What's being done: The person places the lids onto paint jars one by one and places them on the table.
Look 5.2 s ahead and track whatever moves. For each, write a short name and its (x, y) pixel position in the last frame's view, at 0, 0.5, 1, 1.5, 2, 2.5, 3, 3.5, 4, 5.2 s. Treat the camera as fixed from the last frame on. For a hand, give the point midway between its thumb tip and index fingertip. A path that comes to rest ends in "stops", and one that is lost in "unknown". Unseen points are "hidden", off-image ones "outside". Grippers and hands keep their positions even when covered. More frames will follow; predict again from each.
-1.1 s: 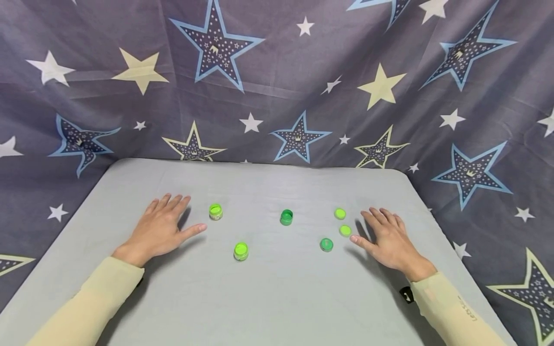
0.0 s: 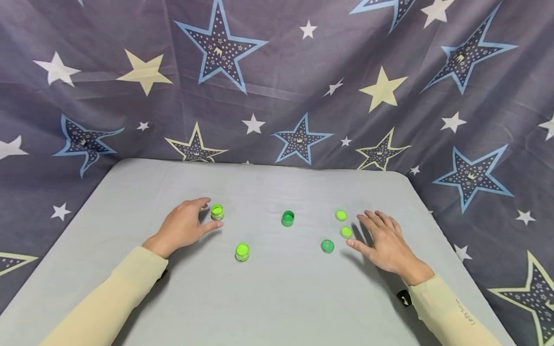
small lime green paint jar: (217, 212) (217, 212) (217, 212) (219, 214) (222, 213) (231, 217) (242, 225) (250, 233) (257, 239) (272, 254)
lime green jar lid: (346, 232) (346, 232) (346, 232) (346, 232) (346, 232) (346, 231) (346, 231) (346, 232) (339, 233) (310, 244)
left hand: (209, 211) (211, 211) (213, 214) (215, 216) (220, 216) (228, 219) (239, 229) (247, 237) (255, 244) (268, 259)
right hand: (346, 227) (344, 228) (341, 230) (341, 231) (340, 230) (338, 230) (337, 232) (337, 232) (329, 232) (299, 245)

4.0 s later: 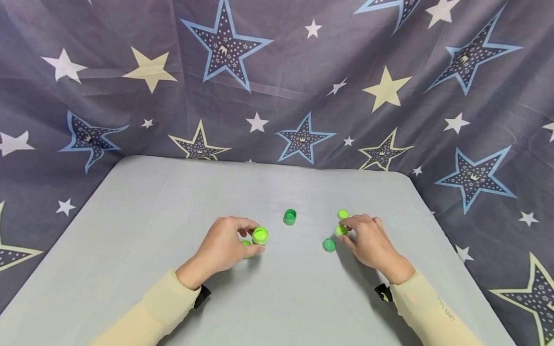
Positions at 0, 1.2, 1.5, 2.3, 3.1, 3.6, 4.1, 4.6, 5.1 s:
small lime green paint jar: (260, 236) (274, 252) (278, 256) (282, 262) stops
lime green jar lid: (341, 232) (312, 242) (304, 246) (290, 255) (284, 258) (283, 258) stops
left hand: (257, 241) (271, 256) (274, 260) (279, 263) stops
right hand: (331, 231) (302, 243) (293, 247) (280, 256) (272, 261) (274, 261) (274, 260) stops

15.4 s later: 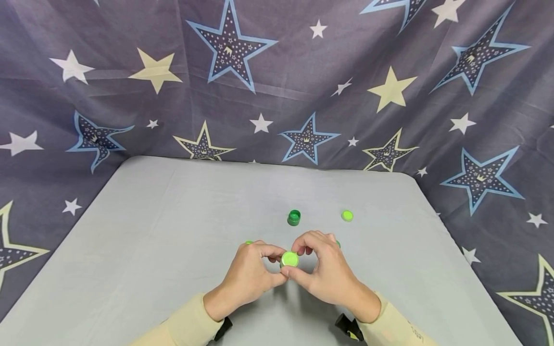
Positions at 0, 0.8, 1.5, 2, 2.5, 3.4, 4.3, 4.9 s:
small lime green paint jar: (288, 263) (288, 264) (287, 264) (287, 263) (286, 264) (281, 255) (256, 230) (239, 219)
lime green jar lid: (290, 259) (289, 260) (289, 258) (289, 258) (288, 258) (281, 249) (257, 225) (239, 213)
left hand: (282, 265) (284, 266) (283, 265) (283, 265) (283, 265) (278, 257) (252, 232) (235, 219)
right hand: (281, 262) (280, 260) (279, 262) (278, 261) (277, 262) (280, 252) (291, 249) (297, 247)

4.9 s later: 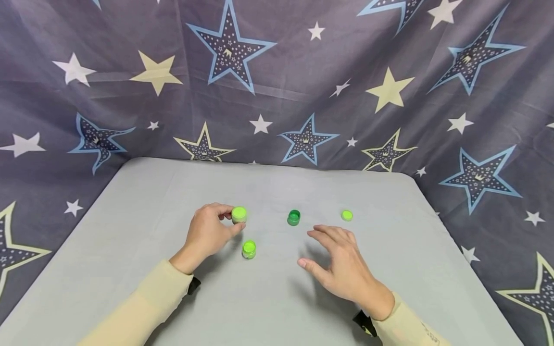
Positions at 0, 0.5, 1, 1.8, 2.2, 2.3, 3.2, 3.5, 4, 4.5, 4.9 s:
small lime green paint jar: (239, 218) (229, 216) (222, 211) stops
lime green jar lid: (239, 212) (229, 211) (222, 207) stops
left hand: (235, 219) (225, 217) (218, 212) (218, 208) (216, 206) (215, 206) (216, 214) (225, 226) (235, 242) (241, 249) (243, 252)
right hand: (296, 246) (302, 245) (308, 247) (313, 250) (314, 250) (314, 250) (318, 244) (319, 241) (321, 237) (324, 229) (327, 222)

